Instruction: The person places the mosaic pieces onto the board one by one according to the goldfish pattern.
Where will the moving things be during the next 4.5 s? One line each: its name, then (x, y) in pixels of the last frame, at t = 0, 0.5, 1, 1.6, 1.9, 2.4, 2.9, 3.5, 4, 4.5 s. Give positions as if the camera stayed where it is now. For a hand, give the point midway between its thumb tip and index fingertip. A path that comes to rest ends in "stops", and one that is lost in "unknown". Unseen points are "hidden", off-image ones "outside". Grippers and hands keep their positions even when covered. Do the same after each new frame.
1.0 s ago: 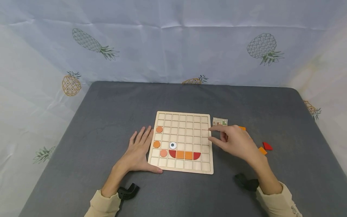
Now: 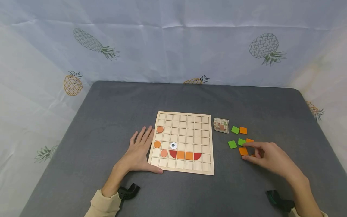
orange square tile: (243, 151) (244, 152) (243, 151) (241, 147) (237, 141) (216, 136) (194, 139) (182, 146) stops
right hand: (244, 155) (244, 156) (244, 155) (242, 152) (238, 146) (216, 139) (194, 142) (181, 149) stops

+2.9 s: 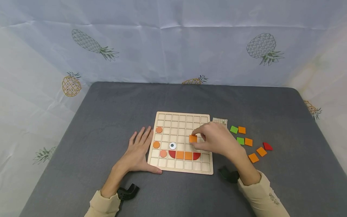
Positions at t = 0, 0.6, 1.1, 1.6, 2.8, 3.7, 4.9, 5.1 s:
orange square tile: (193, 139) (181, 146) stops
right hand: (193, 142) (180, 149) (179, 149) (179, 148) (211, 136) (247, 144) (251, 147) (252, 146)

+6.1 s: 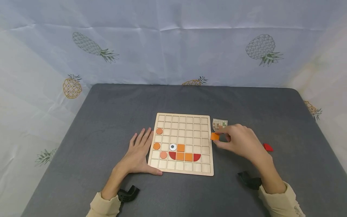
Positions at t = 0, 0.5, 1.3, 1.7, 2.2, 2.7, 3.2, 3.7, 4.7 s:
orange square tile: (215, 137) (193, 146) (189, 148) stops
right hand: (215, 140) (193, 149) (189, 152) (187, 151) (187, 151) (188, 151) (189, 149) (195, 146) (204, 141)

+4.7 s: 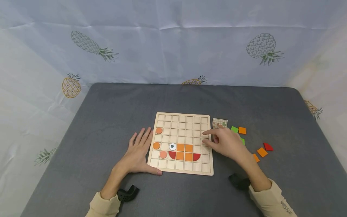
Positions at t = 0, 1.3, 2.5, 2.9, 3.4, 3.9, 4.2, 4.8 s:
orange square tile: (242, 131) (242, 130) (232, 126) (215, 129) (195, 135) (189, 140) stops
right hand: (204, 140) (242, 132) (233, 129) (216, 134) (195, 139) (189, 143) stops

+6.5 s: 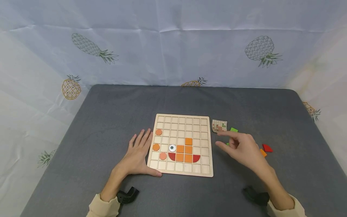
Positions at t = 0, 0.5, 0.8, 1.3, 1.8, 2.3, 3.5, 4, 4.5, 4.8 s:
orange square tile: (253, 160) (253, 160) (253, 160) (254, 160) (253, 158) (252, 158) (232, 148) (210, 141) (191, 140) (184, 141)
right hand: (218, 142) (241, 153) (252, 162) (253, 164) (253, 164) (252, 163) (231, 153) (209, 146) (190, 144) (182, 144)

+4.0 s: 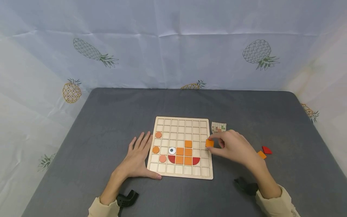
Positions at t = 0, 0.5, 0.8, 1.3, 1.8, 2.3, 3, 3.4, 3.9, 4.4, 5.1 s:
orange square tile: (210, 143) (190, 143) (184, 143) (181, 143) stops
right hand: (209, 148) (189, 146) (182, 147) (178, 146) (178, 145) (178, 145) (182, 140) (194, 137) (225, 139) (254, 154) (262, 156)

